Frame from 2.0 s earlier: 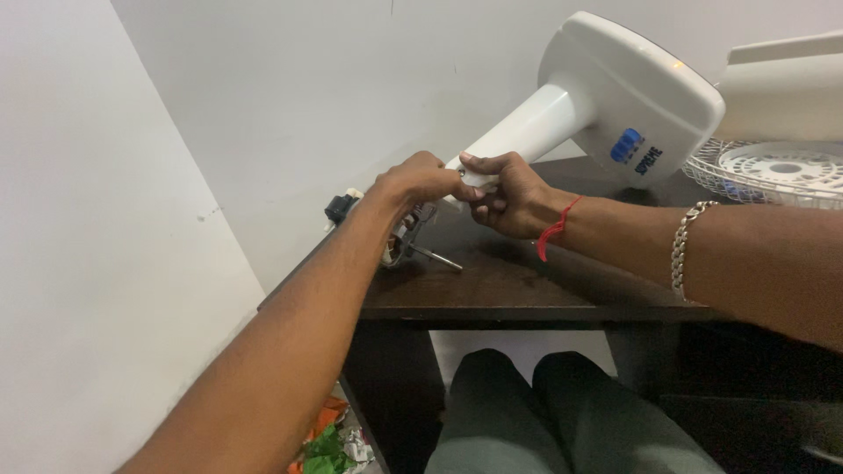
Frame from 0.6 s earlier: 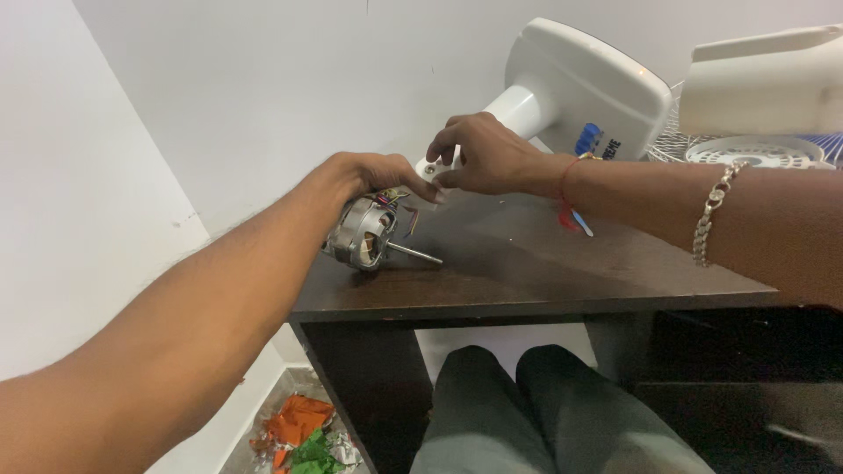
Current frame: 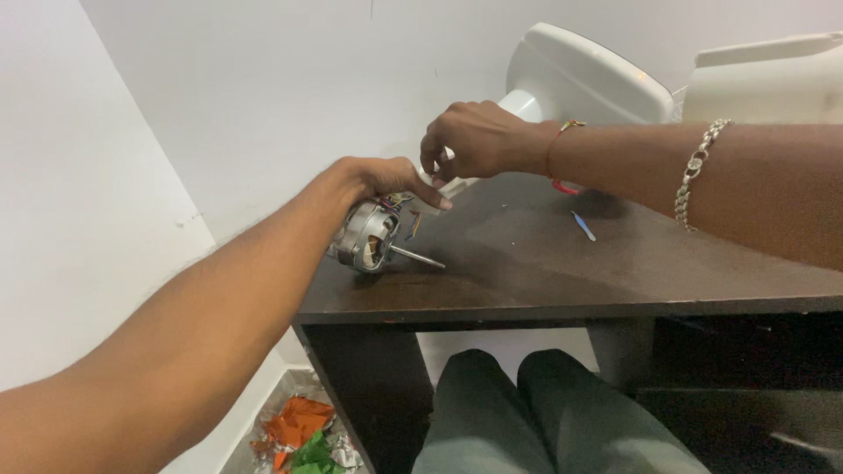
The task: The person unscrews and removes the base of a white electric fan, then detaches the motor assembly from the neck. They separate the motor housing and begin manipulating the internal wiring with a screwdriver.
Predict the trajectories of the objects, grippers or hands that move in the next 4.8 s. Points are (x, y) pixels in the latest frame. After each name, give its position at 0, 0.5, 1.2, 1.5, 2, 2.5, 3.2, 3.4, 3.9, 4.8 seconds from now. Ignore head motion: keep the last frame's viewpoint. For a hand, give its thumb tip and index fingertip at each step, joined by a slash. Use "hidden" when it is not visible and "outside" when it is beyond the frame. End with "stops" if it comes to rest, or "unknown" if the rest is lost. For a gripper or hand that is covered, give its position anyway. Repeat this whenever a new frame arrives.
white fan base with stand column: (551, 105) (551, 102) (550, 100) (548, 107) (557, 84) (547, 119) stops
metal bolt: (433, 174) (437, 177) (441, 169) (438, 176) (447, 102) (586, 189) (710, 220) (709, 220) (713, 223) (651, 215)
right hand: (439, 181)/(436, 172) (443, 175)/(443, 172) (441, 181)/(449, 171) (448, 186)/(454, 174) (461, 93)/(465, 98) (599, 198)/(594, 188) (736, 231)/(724, 230) (742, 241)/(729, 232) (738, 222)/(728, 216) (589, 126)/(599, 37)

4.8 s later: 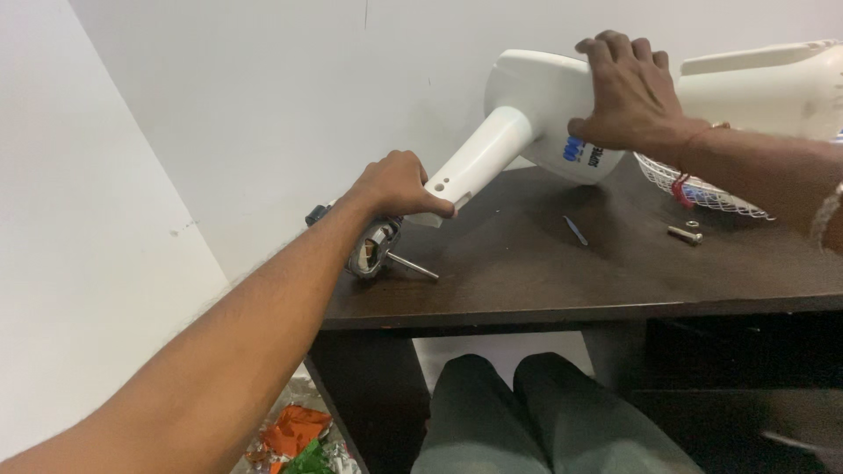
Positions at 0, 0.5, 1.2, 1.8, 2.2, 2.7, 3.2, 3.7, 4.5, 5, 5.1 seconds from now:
white fan base with stand column: (532, 125) (523, 125) (526, 122) (509, 104) (517, 111) (530, 113) (540, 107) (537, 77) (549, 63) (528, 99) (523, 100)
metal fan motor with wires and white bracket: (371, 245) (369, 245) (372, 244) (365, 239) (363, 238) stops
left hand: (444, 220)/(422, 201) (443, 225)/(417, 202) (428, 231)/(410, 204) (441, 231)/(414, 189) (438, 228)/(412, 189) (427, 228)/(409, 195) (434, 217)/(402, 200) (435, 218)/(404, 185) (430, 210)/(400, 183) stops
right hand: (577, 128)/(587, 40) (567, 130)/(590, 91) (567, 116)/(593, 83) (549, 96)/(572, 51) (557, 105)/(556, 24) (460, 212)/(431, 165) (444, 204)/(423, 157) (473, 195)/(429, 160) (493, 171)/(448, 135) (480, 200)/(438, 167) (480, 200)/(437, 169)

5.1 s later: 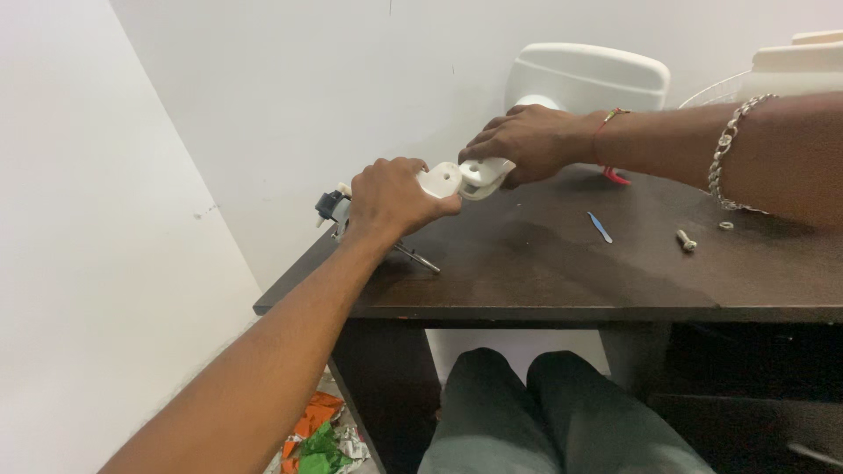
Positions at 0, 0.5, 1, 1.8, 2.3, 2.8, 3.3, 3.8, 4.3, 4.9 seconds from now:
white fan base with stand column: (560, 92) (549, 109) (565, 119) (561, 134) stops
small blue screwdriver-like tool: (601, 228) (601, 228) (601, 228) (601, 228) (601, 228) (603, 219) (629, 182) (658, 213) (644, 195) (510, 220)
left hand: (455, 206)/(425, 183) (455, 207)/(427, 187) (457, 206)/(428, 185) (459, 209)/(431, 183) (461, 208)/(433, 187) (462, 210)/(432, 186) (464, 210)/(436, 187) (465, 215)/(434, 193) (466, 218)/(436, 196) (452, 197)/(420, 182)
right hand: (506, 197)/(461, 163) (516, 76)/(511, 37) (574, 9)/(573, 19) (561, 170)/(587, 141) (557, 190)/(571, 160) (602, 218)/(634, 219) (623, 191)/(617, 189) (679, 248)/(667, 240) (643, 234)/(648, 177) (507, 232)/(492, 214)

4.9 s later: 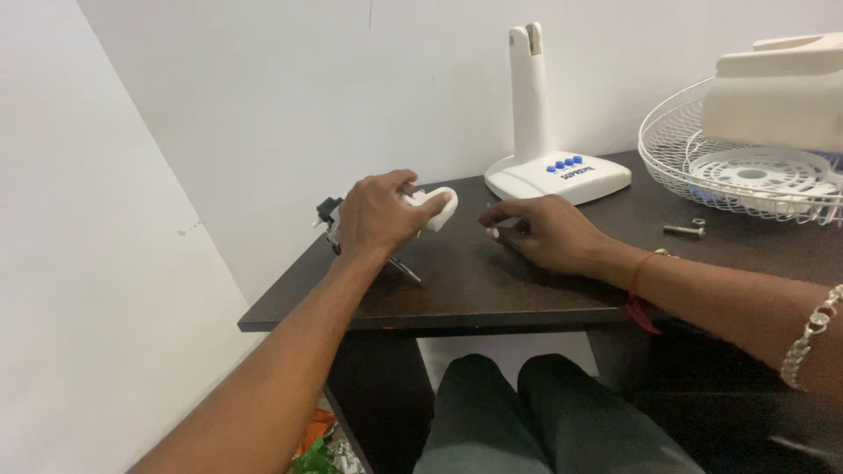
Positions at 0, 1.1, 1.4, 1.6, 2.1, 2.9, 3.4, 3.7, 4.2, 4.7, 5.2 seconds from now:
metal fan motor with wires and white bracket: (375, 237) (391, 227) (419, 224) (435, 223) stops
small blue screwdriver-like tool: (501, 226) (523, 193) (530, 192) (528, 199) (610, 222) (693, 210) (552, 204) (507, 217) (518, 214) (629, 227) (638, 212)
left hand: (444, 204)/(412, 189) (383, 192)/(383, 211) (415, 192)/(422, 210) (429, 188)/(432, 211) (397, 181)/(423, 209) (397, 183)/(423, 209) (400, 185)/(423, 209) (415, 189)/(426, 212) (416, 188)/(425, 212) (413, 206)/(410, 182) (444, 212)/(417, 187)
right hand: (499, 237)/(484, 219) (523, 194)/(516, 190) (526, 193)/(517, 190) (521, 201)/(518, 192) (626, 243)/(613, 236) (697, 225)/(681, 201) (542, 236)/(549, 185) (502, 265)/(508, 205) (523, 248)/(513, 203) (620, 221)/(621, 211) (619, 221)/(612, 206)

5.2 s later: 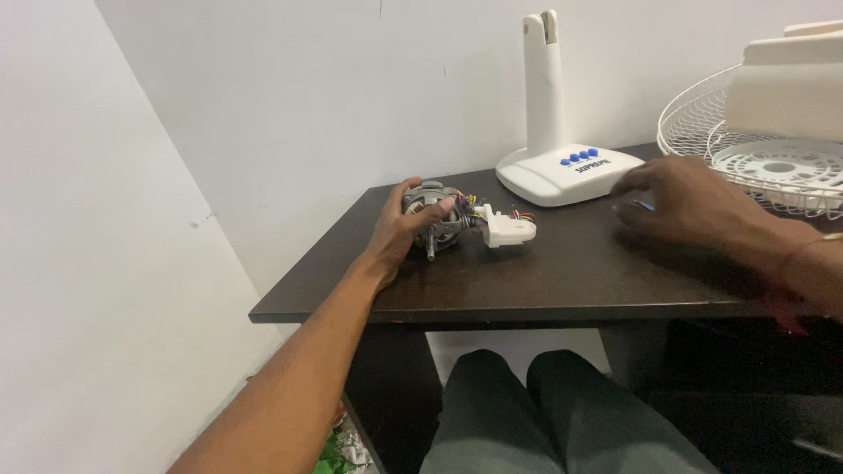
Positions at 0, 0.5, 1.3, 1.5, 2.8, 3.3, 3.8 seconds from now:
metal fan motor with wires and white bracket: (436, 217) (434, 212) (419, 204) (419, 205) (411, 192) (410, 181) (417, 177)
left hand: (447, 206)/(420, 181) (449, 213)/(416, 186) (433, 197)/(392, 186) (427, 192)/(401, 189) (417, 206)/(386, 180) (442, 209)/(381, 177) (451, 202)/(387, 179)
right hand: (624, 214)/(617, 199) (531, 220)/(530, 218) (527, 172)/(530, 158) (522, 156)/(521, 140) (504, 139)/(510, 125) (510, 144)/(528, 134) (523, 128)/(538, 115)

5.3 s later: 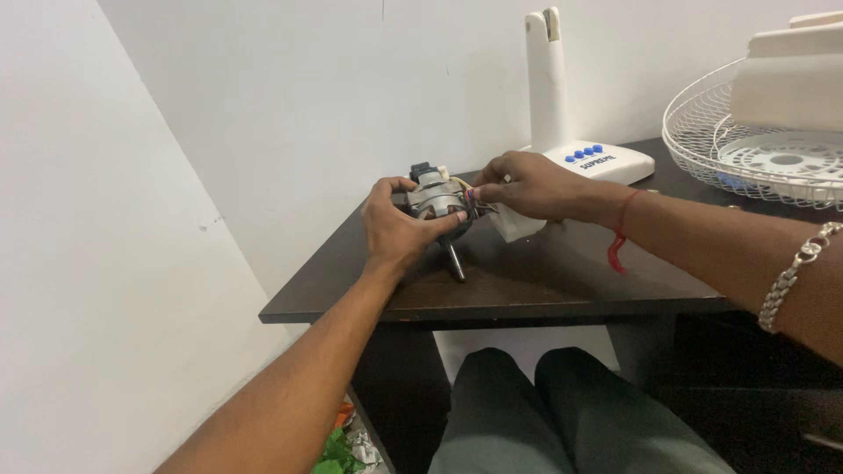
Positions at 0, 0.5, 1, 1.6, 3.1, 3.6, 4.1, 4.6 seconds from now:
metal fan motor with wires and white bracket: (439, 203) (429, 208) (429, 211) (432, 216) (437, 191) (446, 183) (450, 181) (446, 176)
left hand: (461, 214)/(410, 184) (441, 197)/(398, 194) (429, 191)/(404, 196) (434, 193)/(422, 204) (445, 179)/(447, 166) (447, 155)/(459, 160) (447, 150)/(459, 148) (455, 150)/(460, 147)
right hand: (470, 197)/(480, 190) (480, 197)/(507, 205) (493, 219)/(493, 179) (486, 198)/(499, 194) (533, 214)/(512, 175) (531, 229)/(516, 157) (512, 135)/(543, 146) (544, 118)/(555, 131)

